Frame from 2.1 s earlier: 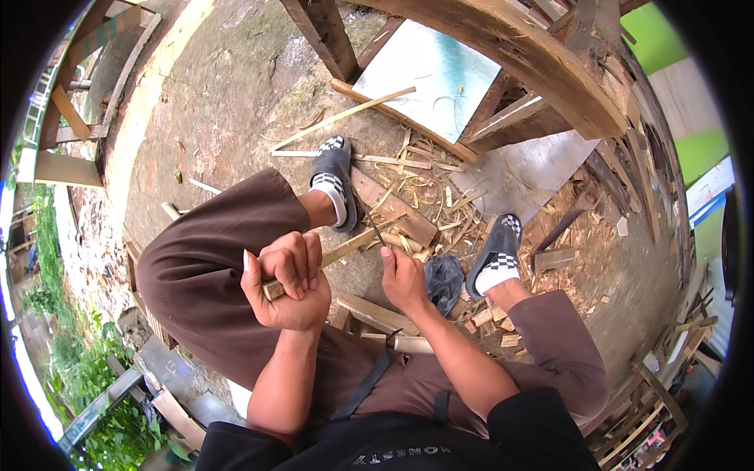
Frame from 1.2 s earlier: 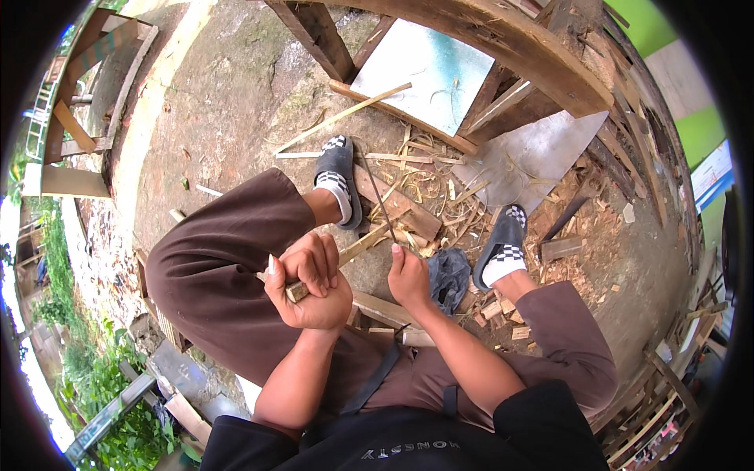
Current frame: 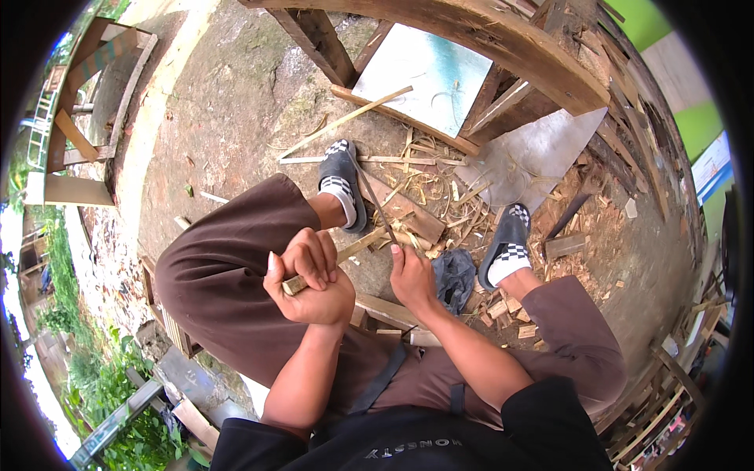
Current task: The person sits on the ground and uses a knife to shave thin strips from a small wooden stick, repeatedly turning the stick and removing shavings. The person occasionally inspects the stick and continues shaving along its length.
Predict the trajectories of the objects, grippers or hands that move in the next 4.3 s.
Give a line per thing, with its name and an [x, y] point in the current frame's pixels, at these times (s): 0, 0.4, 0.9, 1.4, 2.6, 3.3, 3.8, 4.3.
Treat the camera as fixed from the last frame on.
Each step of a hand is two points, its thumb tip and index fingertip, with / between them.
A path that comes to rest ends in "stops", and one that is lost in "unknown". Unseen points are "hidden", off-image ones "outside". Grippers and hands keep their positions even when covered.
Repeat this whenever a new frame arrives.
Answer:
pale wooden stick: [345, 253] [354, 253] [356, 257] [355, 254] [370, 254] [361, 270] [368, 271] [368, 266]
long dark-bladed knife: [383, 217] [388, 211] [374, 223] [382, 233] [416, 229] [428, 254] [404, 247] [408, 246]
left hand: [268, 258]/[318, 292] [281, 264]/[327, 293] [277, 267]/[324, 294] [278, 266]/[322, 297] [286, 272]/[333, 293] [265, 302]/[319, 316] [277, 298]/[327, 309] [282, 293]/[332, 309]
right hand: [397, 247]/[402, 261] [401, 246]/[407, 257] [395, 249]/[401, 260] [395, 255]/[398, 261] [430, 255]/[436, 267] [447, 274]/[454, 283] [430, 274]/[435, 277] [432, 271]/[435, 278]

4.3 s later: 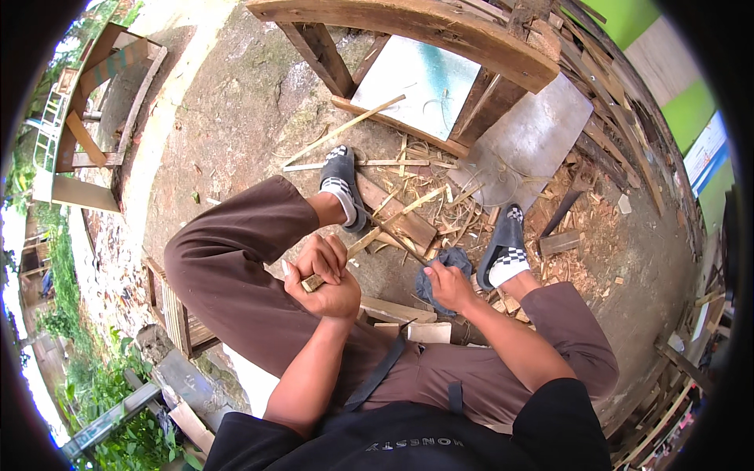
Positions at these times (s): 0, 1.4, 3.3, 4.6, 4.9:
pale wooden stick: [363, 243] [347, 240] [325, 222] [327, 232] [343, 227]
long dark-bladed knife: [405, 246] [390, 227] [367, 228] [396, 238] [393, 228]
left hand: [283, 265]/[329, 285] [256, 263]/[310, 263] [243, 236]/[290, 241] [256, 240]/[303, 235] [270, 248]/[317, 234]
right hand: [429, 269]/[432, 277] [405, 267]/[403, 248] [389, 260]/[387, 240] [411, 262]/[408, 250] [401, 253]/[399, 241]

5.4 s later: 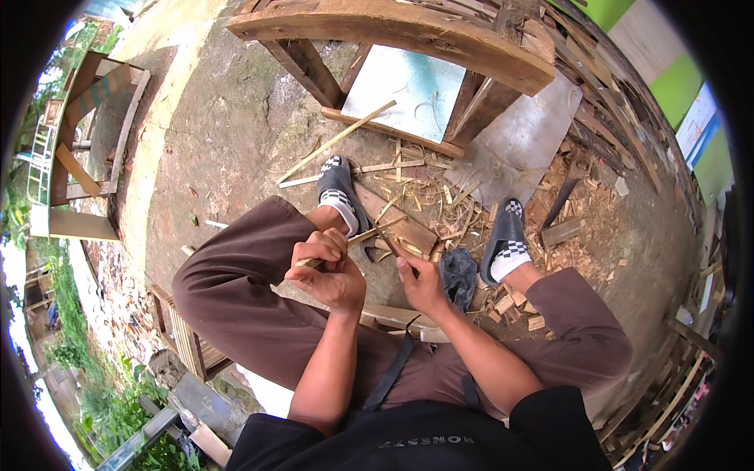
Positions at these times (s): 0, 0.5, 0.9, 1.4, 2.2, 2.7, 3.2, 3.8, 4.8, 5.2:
pale wooden stick: [353, 241] [348, 238] [353, 237] [352, 242] [346, 256] [343, 250] [342, 243] [344, 250] [353, 248] [351, 249]
long dark-bladed knife: [384, 238] [392, 246] [419, 249] [407, 245] [379, 248] [405, 240] [413, 242] [430, 248] [401, 251] [418, 244]
left hand: [281, 279]/[330, 261] [271, 278]/[318, 258] [274, 276]/[323, 256] [281, 275]/[329, 258] [280, 276]/[319, 291] [268, 273]/[310, 289] [263, 267]/[309, 285] [275, 270]/[314, 285] [288, 273]/[317, 290] [284, 273]/[315, 287]
right hand: [401, 260]/[396, 244] [409, 265]/[405, 248] [429, 268]/[426, 255] [430, 269]/[426, 257] [404, 266]/[400, 252] [413, 257]/[411, 247] [421, 263]/[418, 249] [445, 265]/[443, 255] [417, 270]/[414, 255] [433, 265]/[431, 256]

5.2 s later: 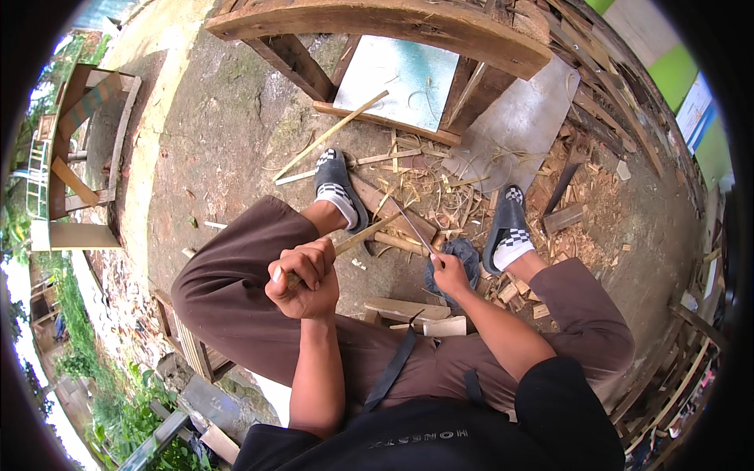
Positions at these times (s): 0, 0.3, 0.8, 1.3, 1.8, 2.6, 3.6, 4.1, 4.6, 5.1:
pale wooden stick: [345, 246] [348, 245] [347, 248] [357, 246] [355, 248] [327, 283] [330, 278] [336, 274] stops
long dark-bladed knife: [418, 234] [416, 235] [391, 229] [376, 243] [350, 250] [366, 253] [396, 218] [384, 235] [402, 223] [387, 239]
left hand: [278, 275]/[311, 287] [281, 277]/[313, 288] [280, 283]/[314, 294] [299, 289]/[327, 298] [292, 285]/[327, 295] [264, 273]/[308, 277] [255, 260]/[294, 265] [257, 254]/[298, 261] [249, 258]/[289, 267] [252, 257]/[292, 265]
right hand: [434, 255]/[433, 246] [428, 253]/[426, 248] [407, 248]/[405, 240] [392, 263]/[388, 245] [383, 284]/[375, 263] [394, 294]/[387, 274] [408, 268]/[402, 250] [398, 278]/[393, 258] [414, 266]/[410, 258] [402, 281]/[396, 259]

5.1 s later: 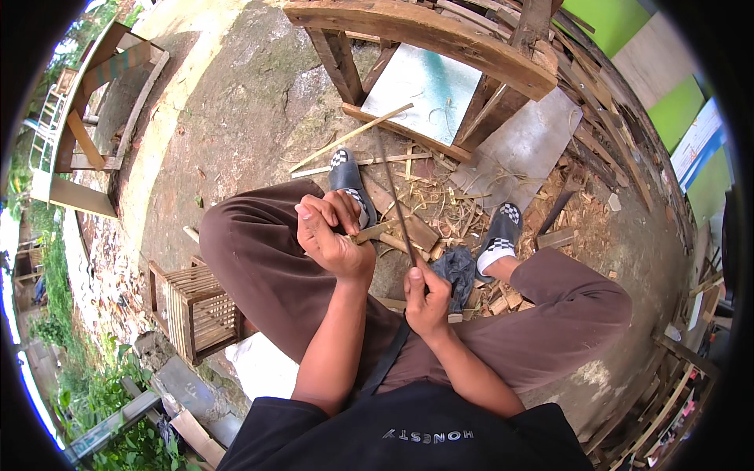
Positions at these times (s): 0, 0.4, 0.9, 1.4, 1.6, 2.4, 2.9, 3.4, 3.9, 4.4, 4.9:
pale wooden stick: [368, 234] [365, 233] [359, 229] [370, 234] [359, 225] [375, 230] [372, 229] [371, 229] [369, 227] [373, 226] [374, 217]
long dark-bladed knife: [403, 226] [398, 230] [390, 234] [381, 232] [367, 225] [395, 241] [382, 236] [377, 230] [393, 229] [386, 230] [395, 233]
right hand: [413, 265]/[408, 246] [410, 264]/[410, 247] [402, 263]/[402, 251] [402, 267]/[395, 251] [393, 265]/[389, 244] [402, 262]/[400, 248] [399, 264]/[397, 246] [397, 258]/[397, 241] [403, 258]/[405, 249] [402, 250]/[400, 242] [405, 248]/[403, 240]

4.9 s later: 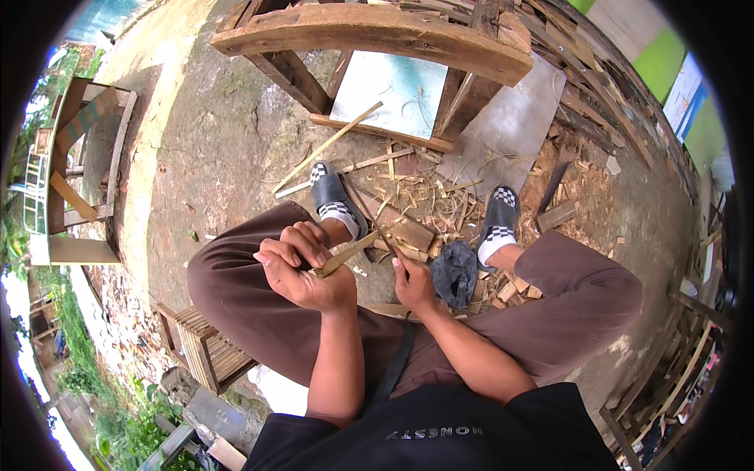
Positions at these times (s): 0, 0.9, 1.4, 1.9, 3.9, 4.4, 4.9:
pale wooden stick: [348, 253] [338, 251] [343, 267] [337, 275] [335, 259] stops
long dark-bladed knife: [386, 241] [410, 235] [383, 222] [380, 258] [387, 254] [375, 251] [391, 235]
left hand: [251, 253]/[290, 261] [240, 261]/[281, 264] [273, 259]/[309, 294] [271, 310]/[318, 341] [258, 293]/[311, 325] [263, 290]/[316, 323] [262, 288]/[315, 322]
right hand: [399, 256]/[396, 246] [416, 250]/[417, 256] [398, 247]/[400, 256] [393, 274]/[403, 281] [396, 266]/[404, 275] [395, 265]/[401, 273] [404, 260]/[411, 267]

